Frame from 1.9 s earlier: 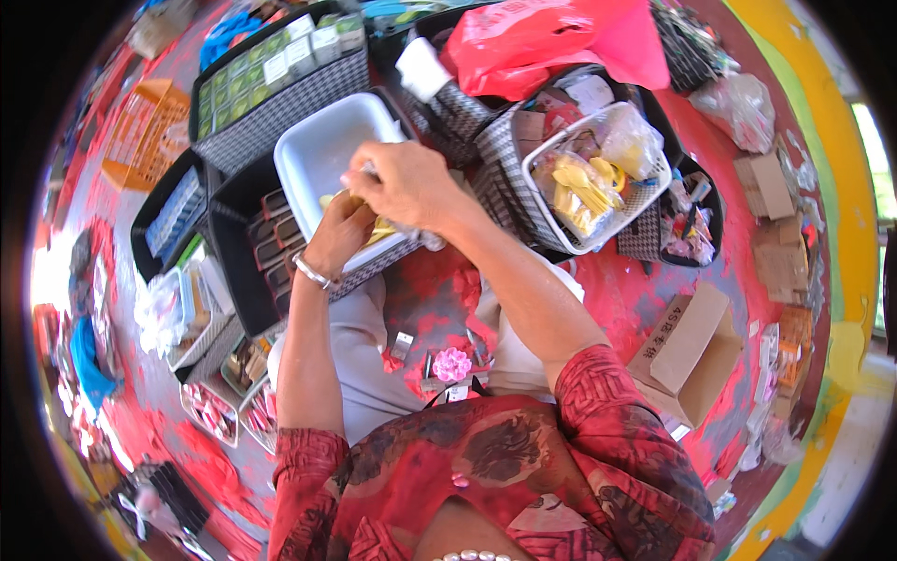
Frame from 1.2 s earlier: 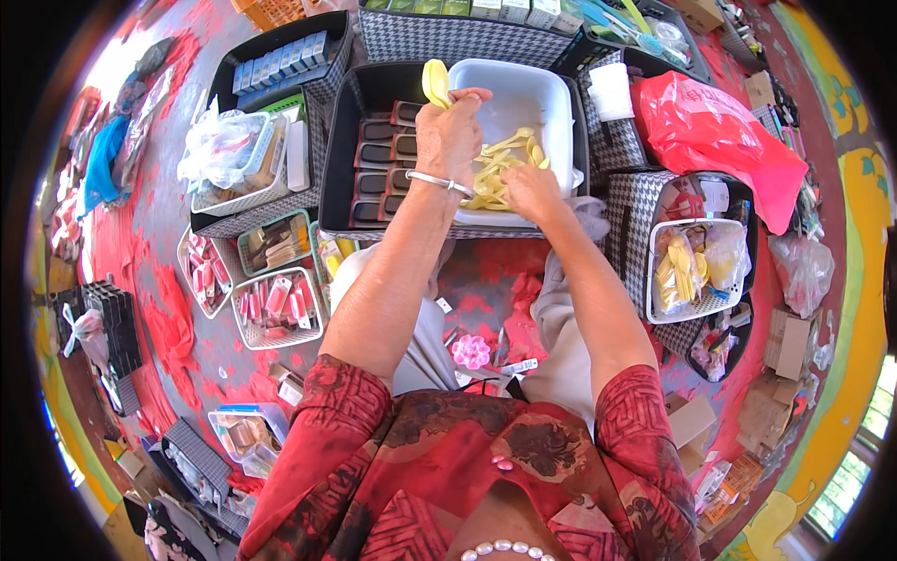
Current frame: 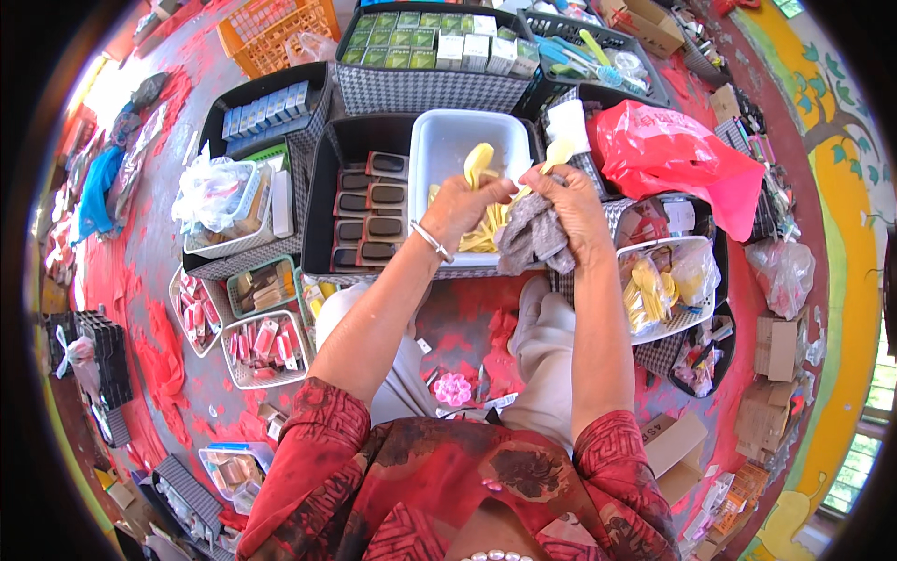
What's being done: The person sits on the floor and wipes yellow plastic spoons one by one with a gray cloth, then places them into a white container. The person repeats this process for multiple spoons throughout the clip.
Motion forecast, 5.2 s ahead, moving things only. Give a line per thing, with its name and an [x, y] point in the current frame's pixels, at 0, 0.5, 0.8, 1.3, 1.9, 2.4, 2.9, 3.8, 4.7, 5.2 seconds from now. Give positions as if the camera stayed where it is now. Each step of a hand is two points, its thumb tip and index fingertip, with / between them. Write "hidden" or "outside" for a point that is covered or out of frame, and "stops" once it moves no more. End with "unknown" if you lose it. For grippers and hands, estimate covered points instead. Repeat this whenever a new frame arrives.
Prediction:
gray cloth: [533, 234] [586, 197] [535, 174] [580, 184] [557, 213] [605, 198] [570, 210] [527, 226] [495, 255] [572, 227]
bunch of yellow plastic spoons: [478, 165] [470, 161] [479, 164] [474, 169] [484, 180] [469, 165] [492, 178] [420, 149] [450, 152] [393, 141]
yellow plastic spoon: [552, 158] [526, 161] [509, 189] [545, 173] [532, 193] [525, 160] [531, 216] [458, 147] [468, 197] hidden
left hand: [508, 184]/[510, 195] [505, 188]/[500, 197] [515, 197]/[509, 203] [507, 198]/[504, 208] [509, 209]/[503, 216] [493, 191]/[496, 205] [506, 187]/[525, 215] [468, 158]/[470, 165] [475, 152]/[480, 179] [414, 128]/[427, 156]
right hand: [530, 174]/[525, 180] [618, 150]/[613, 146] [542, 174]/[554, 146] [592, 157]/[582, 149] [557, 174]/[563, 162] [645, 163]/[643, 160] [557, 177]/[561, 178] [522, 190]/[530, 185] [478, 214]/[474, 217] [578, 175]/[586, 175]

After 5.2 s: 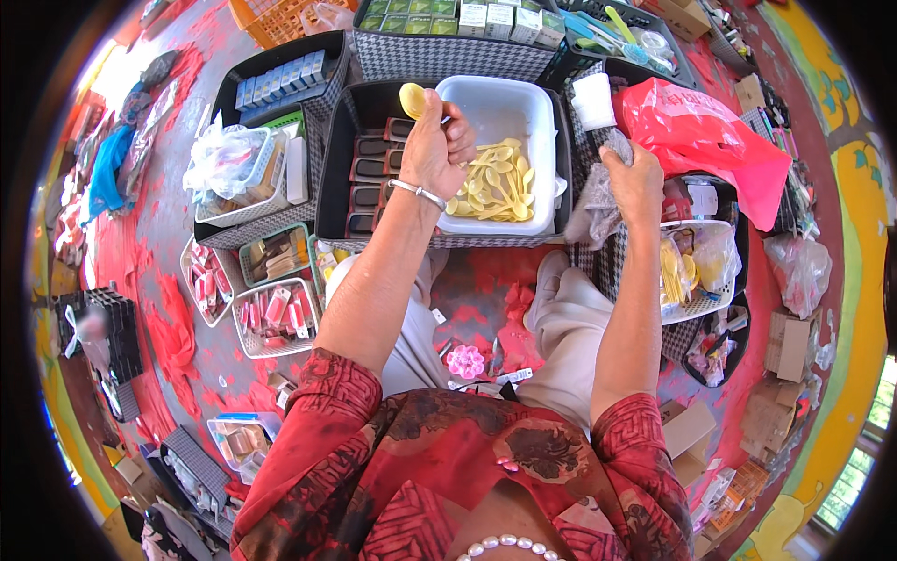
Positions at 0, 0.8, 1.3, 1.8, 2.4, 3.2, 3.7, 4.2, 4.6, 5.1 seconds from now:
gray cloth: [597, 199] [556, 221] [559, 225] [550, 224] [546, 196] [593, 192] [564, 155] [602, 159] [587, 161] [629, 166]
bunch of yellow plastic spoons: [413, 102] [426, 111] [477, 116] [439, 108] [478, 108] [537, 164] [521, 143] [506, 135] [524, 147] [505, 138]
yellow plastic spoon: hidden hidden hidden [498, 147] [528, 159] [569, 178] [566, 156] [562, 132] [554, 176] [547, 124]
left hand: [436, 89]/[449, 119] [463, 108]/[462, 125] [511, 139]/[504, 144] [467, 125]/[465, 131] [502, 126]/[508, 139] [542, 186]/[536, 205] [535, 175]/[535, 180] [536, 156]/[541, 178] [543, 164]/[551, 191] [521, 157]/[516, 170]
right hand: [605, 147]/[613, 147] [530, 184]/[529, 178] [525, 178]/[519, 168] [525, 182]/[522, 175] [531, 168]/[533, 163] [593, 160]/[605, 158] [571, 158]/[573, 129] [629, 125]/[619, 124] [592, 138]/[596, 134] [649, 131]/[640, 122]

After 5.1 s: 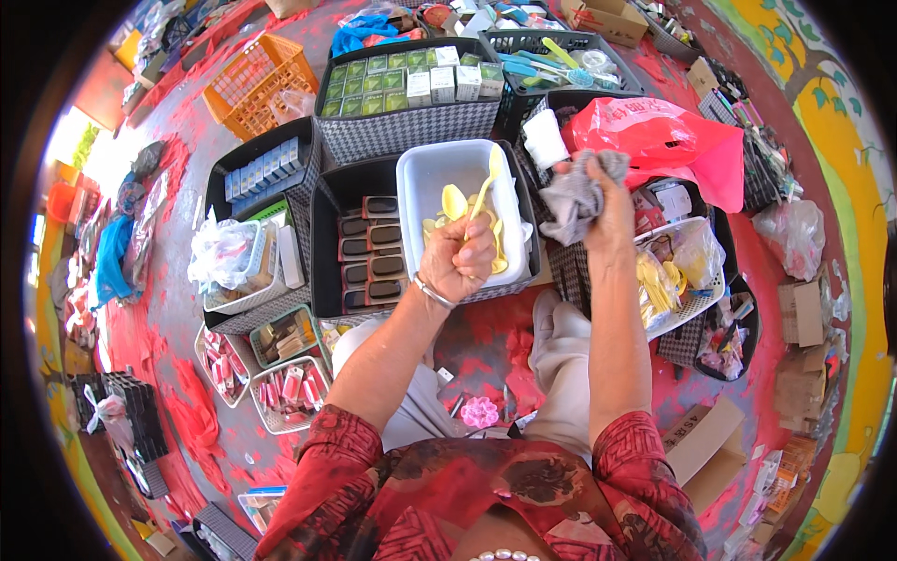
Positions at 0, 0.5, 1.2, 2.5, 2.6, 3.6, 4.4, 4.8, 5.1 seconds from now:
gray cloth: [577, 196] [514, 230] [571, 219] [524, 262] [514, 260] [523, 244] [518, 198] [531, 207] [574, 182]
bunch of yellow plastic spoons: [454, 203] [468, 210] [474, 202] [401, 180] [399, 181] [470, 192] [458, 198] [469, 202] [458, 195]
yellow plastic spoon: [488, 181] [498, 173] [545, 205] hidden hidden hidden hidden hidden hidden
yellow plastic spoon: hidden hidden hidden hidden hidden hidden hidden [510, 208] [503, 191]
left hand: [472, 216]/[468, 230] [483, 220]/[489, 238] [473, 194]/[514, 229] [429, 176]/[437, 196] [427, 177]/[434, 196] [500, 213]/[488, 227] [495, 227]/[487, 229] [500, 234]/[496, 237] [490, 224]/[488, 229]
right hand: [586, 158]/[578, 151] [490, 212]/[488, 196] [564, 176]/[564, 175] [513, 214]/[516, 211] [502, 220]/[502, 217] [515, 216]/[512, 211] [515, 180]/[523, 162] [533, 189]/[538, 168] [577, 161]/[588, 150]

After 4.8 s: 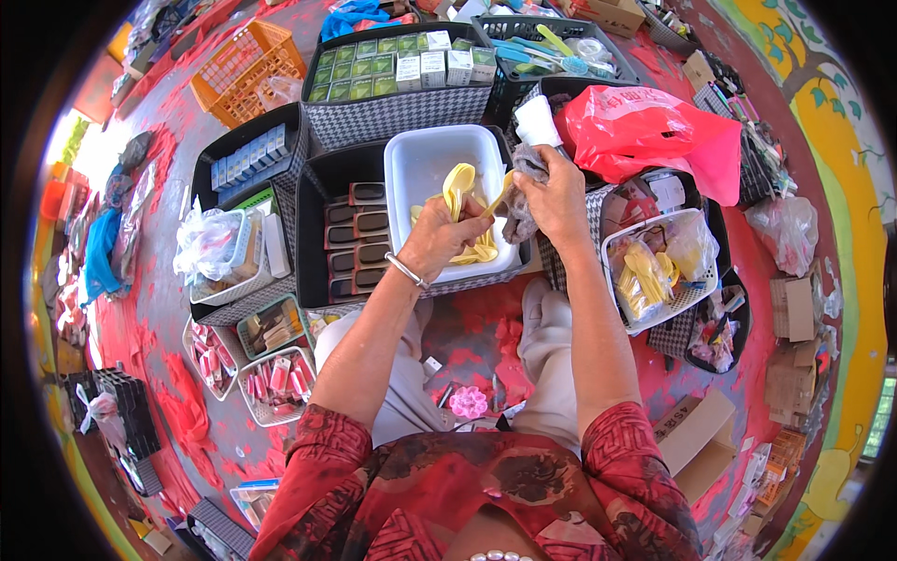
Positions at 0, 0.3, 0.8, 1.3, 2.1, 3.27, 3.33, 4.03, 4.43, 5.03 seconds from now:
gray cloth: [523, 194] [568, 169] [551, 201] [529, 213] [552, 208] [510, 222] [510, 222] [522, 213] [530, 226] [523, 252]
bunch of yellow plastic spoons: [458, 188] [447, 181] [435, 173] [463, 187] [440, 179] [481, 226] [481, 225] [416, 168] [369, 169] [381, 170]
yellow plastic spoon: [500, 195] [494, 177] [479, 158] [501, 189] [478, 165] hidden hidden hidden hidden hidden
left hand: [490, 221]/[485, 224] [480, 211]/[477, 216] [470, 191]/[477, 200] [485, 205]/[503, 215] [465, 189]/[489, 193] [502, 220]/[501, 249] [504, 227]/[503, 249] [436, 175]/[439, 197] [398, 162]/[402, 179] [412, 169]/[414, 180]
right hand: [524, 175]/[531, 154] [571, 148]/[583, 137] [542, 159]/[541, 156] [520, 165]/[522, 171] [548, 164]/[548, 168] [497, 193]/[514, 184] [496, 196]/[514, 184] [520, 170]/[537, 164] [474, 233]/[479, 232] [493, 230]/[498, 222]

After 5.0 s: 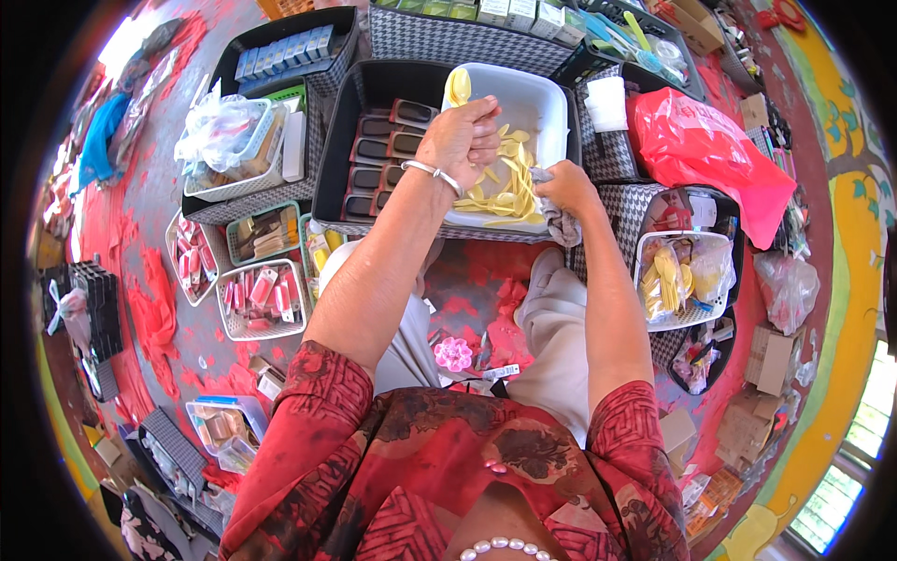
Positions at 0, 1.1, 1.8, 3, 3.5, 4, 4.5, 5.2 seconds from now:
gray cloth: [561, 220] [573, 152] [571, 165] [537, 202] [540, 202] [548, 212] [520, 222] [529, 228]
bunch of yellow plastic spoons: [458, 90] [522, 127] [548, 148] [504, 116] [516, 116] [481, 97] [511, 108] [510, 111]
yellow plastic spoon: hidden hidden hidden [540, 121] [538, 129] [506, 102] [527, 152] hidden
left hand: [494, 100]/[493, 112] [539, 164]/[554, 151] [551, 186]/[555, 184] [547, 140]/[547, 147] [548, 131]/[548, 146] [515, 106]/[520, 122] [539, 119]/[547, 139] [533, 117]/[519, 151]
right hand: [538, 189]/[543, 183] [563, 150]/[589, 115] [579, 164]/[589, 141] [532, 186]/[532, 163] [541, 177]/[539, 168] [548, 173]/[541, 168] [529, 173]/[524, 174] [525, 178]/[518, 176]

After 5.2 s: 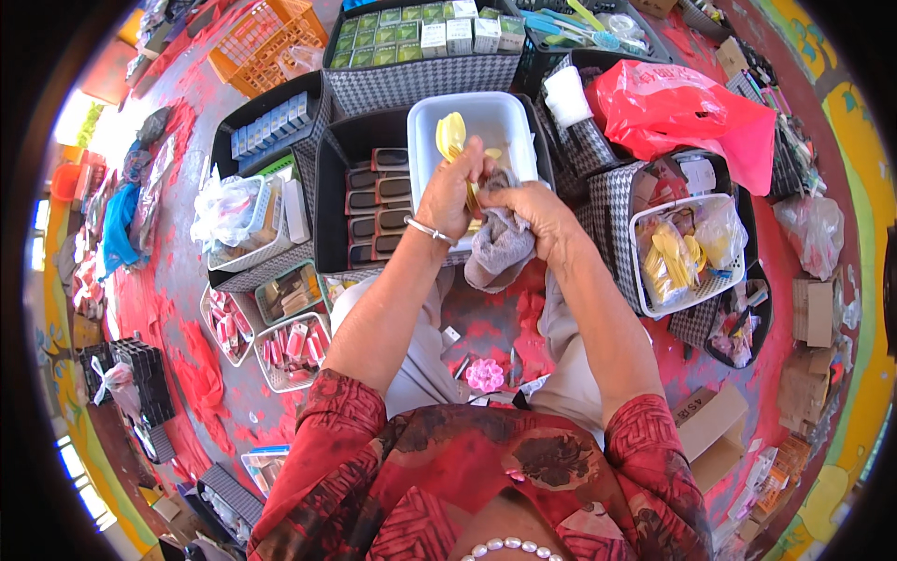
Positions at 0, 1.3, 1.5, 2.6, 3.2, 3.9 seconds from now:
gray cloth: [499, 241] [531, 190] [520, 194] [591, 153] [547, 212] [558, 178]
bunch of yellow plastic spoons: [450, 139] [412, 139] [445, 146] [467, 144] [422, 132] [496, 151]
yellow plastic spoon: hidden [514, 151] [499, 141] [492, 149] [450, 148] [524, 183]
left hand: [473, 137]/[469, 172] [446, 143]/[462, 140] [480, 154]/[487, 159] [497, 156]/[508, 165] [443, 135]/[450, 143] [508, 167]/[523, 176]
right hand: [481, 196]/[478, 196] [512, 173]/[517, 175] [499, 171]/[498, 168] [594, 136]/[596, 126] [530, 198]/[537, 196] [549, 149]/[549, 154]

